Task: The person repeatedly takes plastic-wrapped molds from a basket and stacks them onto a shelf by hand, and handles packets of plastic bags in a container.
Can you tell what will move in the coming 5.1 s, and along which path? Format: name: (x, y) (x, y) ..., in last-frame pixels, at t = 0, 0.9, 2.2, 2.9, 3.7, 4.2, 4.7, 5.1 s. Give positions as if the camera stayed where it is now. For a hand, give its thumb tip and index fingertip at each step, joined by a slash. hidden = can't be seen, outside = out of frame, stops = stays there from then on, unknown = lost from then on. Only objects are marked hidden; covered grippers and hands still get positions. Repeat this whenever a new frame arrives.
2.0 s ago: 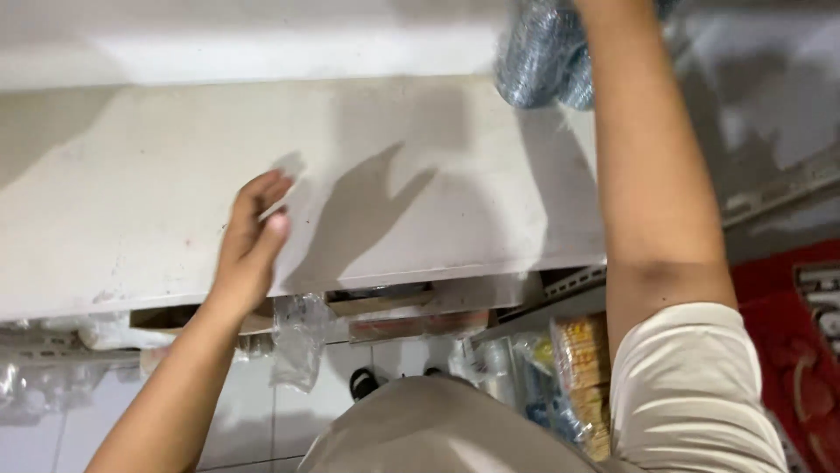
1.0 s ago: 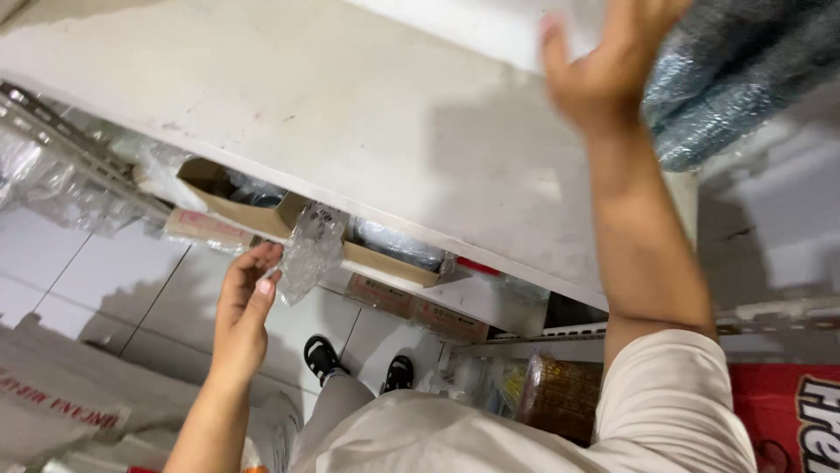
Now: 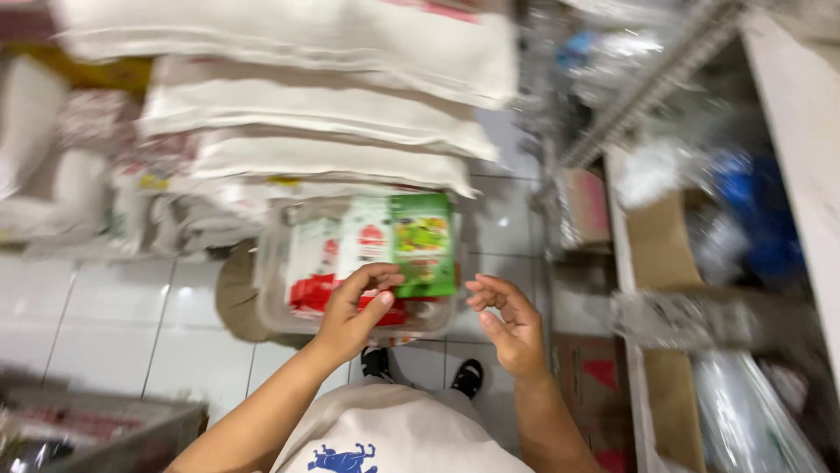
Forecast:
plastic-wrapped stack of silver fluted molds: hidden hidden hidden outside outside outside (69, 182) (96, 181)
left hand: (389, 297)/(394, 270) (251, 258)/(252, 237) (49, 166)/(67, 153) outside/(26, 70) outside/(22, 72) outside/(35, 90) (23, 168)/(83, 141) (66, 165)/(110, 164)
right hand: (481, 315)/(480, 280) (332, 234)/(320, 216) (163, 147)/(159, 130) outside outside outside/(10, 59) (113, 163)/(113, 174) (135, 175)/(134, 170)

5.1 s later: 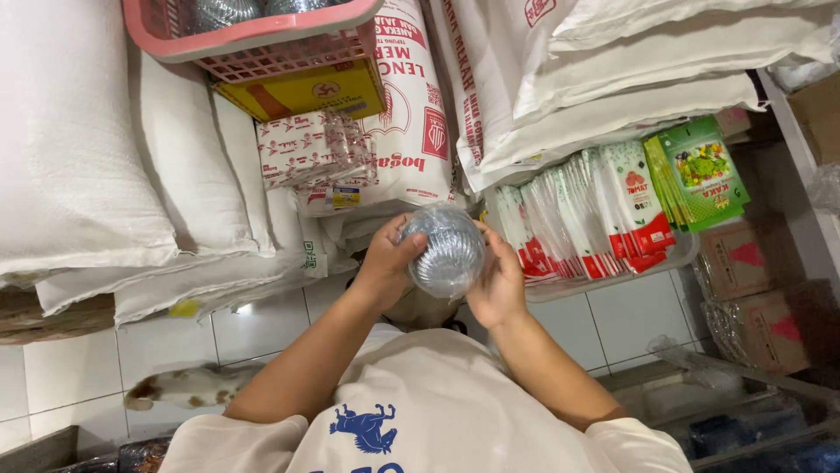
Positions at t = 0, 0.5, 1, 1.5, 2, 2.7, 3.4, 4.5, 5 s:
plastic-wrapped stack of silver fluted molds: (444, 251) (480, 280) (499, 293) (480, 264) (390, 226) (346, 251) (367, 258) (627, 286) (677, 270)
left hand: (428, 245)/(435, 228) (461, 273)/(471, 252) (465, 284)/(488, 263) (449, 272)/(471, 259) (385, 248)/(404, 235) (332, 270)/(363, 245) (345, 241)/(392, 237) (587, 259)/(593, 257) (626, 237)/(624, 238)
right hand: (494, 231)/(467, 226) (501, 234)/(492, 217) (530, 254)/(505, 244) (453, 298)/(451, 270) (358, 268)/(362, 234) (407, 241)/(394, 221) (425, 257)/(424, 237) (639, 269)/(621, 251) (675, 247)/(653, 232)

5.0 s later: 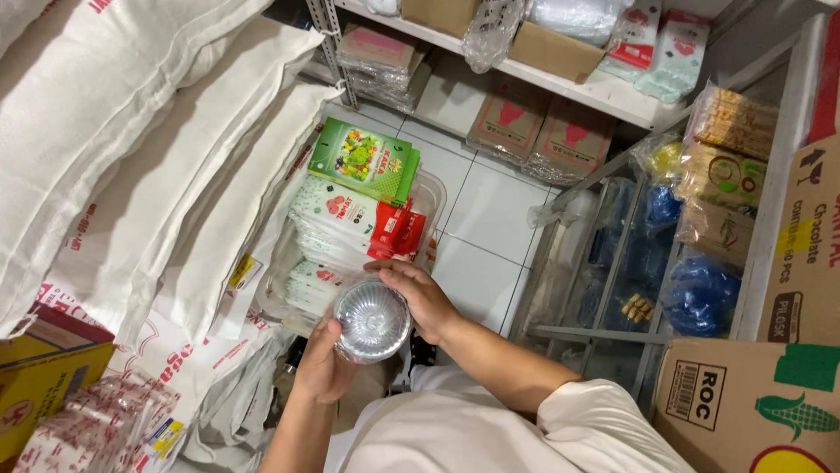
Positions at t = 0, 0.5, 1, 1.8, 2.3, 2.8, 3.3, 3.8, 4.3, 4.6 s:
plastic-wrapped stack of silver fluted molds: (371, 321) (409, 222) (524, 79) outside outside outside outside hidden hidden hidden
left hand: (331, 319)/(359, 289) (363, 250)/(380, 234) (474, 103)/(481, 101) outside outside outside outside outside (422, 79)/(397, 70) (337, 175)/(317, 163)
right hand: (384, 271)/(368, 270) (406, 260)/(392, 230) (542, 77)/(513, 77) outside outside outside outside outside (455, 53)/(432, 15) (387, 139)/(357, 108)

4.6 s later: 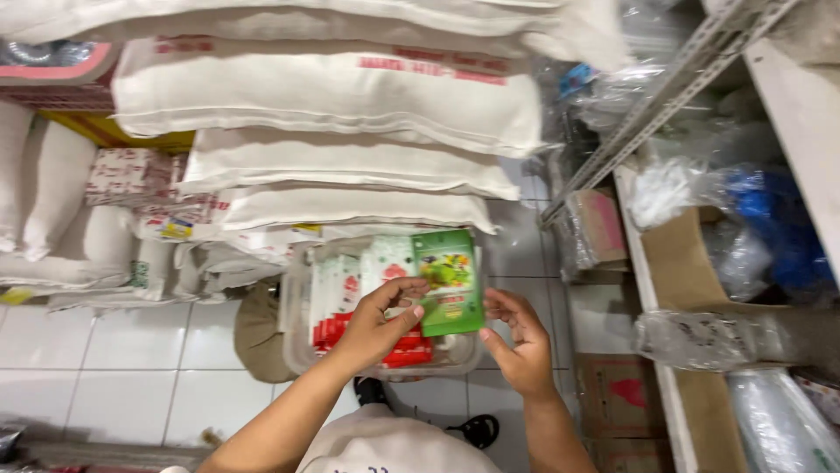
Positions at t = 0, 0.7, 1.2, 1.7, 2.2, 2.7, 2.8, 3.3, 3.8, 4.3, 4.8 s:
left hand: (421, 312)/(426, 285) (317, 262)/(318, 239) (247, 239)/(255, 221) (150, 266)/(165, 249) (147, 246)/(159, 231) outside/(25, 104) outside/(21, 55) outside outside outside outside/(1, 123)
right hand: (482, 333)/(491, 295) (362, 278)/(343, 246) (291, 263)/(279, 238) (186, 296)/(182, 268) (203, 267)/(200, 246) (64, 148)/(73, 132) (27, 93)/(40, 78) outside outside outside outside

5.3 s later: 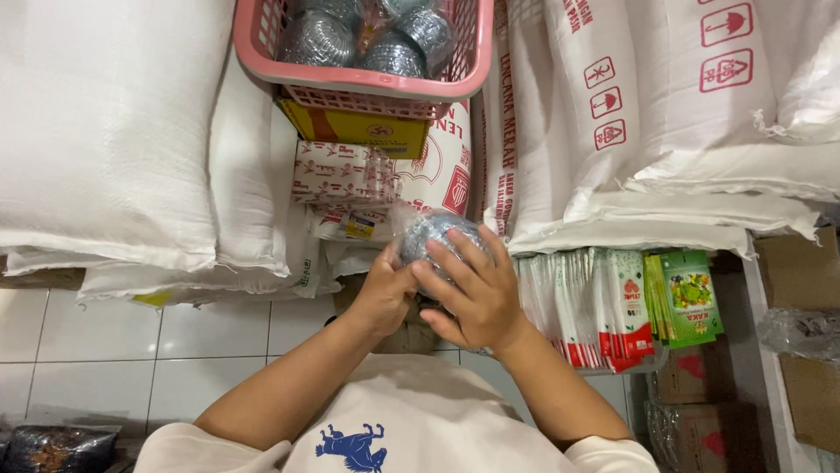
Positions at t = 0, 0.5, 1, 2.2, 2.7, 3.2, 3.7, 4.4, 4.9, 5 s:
plastic-wrapped stack of silver fluted molds: (437, 250) (508, 296) (516, 364) (656, 379) (715, 393) outside outside outside outside outside
left hand: (425, 259)/(426, 226) (493, 319)/(481, 265) (503, 348)/(508, 337) (666, 376)/(644, 358) (750, 382)/(716, 368) outside/(827, 372) outside outside outside outside
right hand: (437, 294)/(451, 235) (564, 284)/(528, 264) (563, 342)/(556, 317) (702, 382)/(675, 355) (740, 388)/(715, 366) outside outside outside outside outside

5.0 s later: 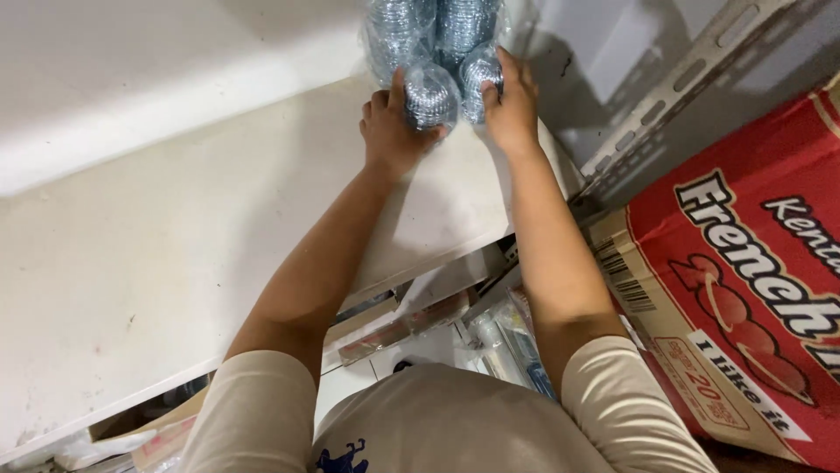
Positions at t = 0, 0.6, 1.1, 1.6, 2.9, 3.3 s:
left hand: (440, 135)/(396, 67) (351, 193)/(331, 163) outside outside outside outside
right hand: (488, 86)/(502, 48) (421, 170)/(409, 156) (279, 428)/(261, 435) outside outside outside

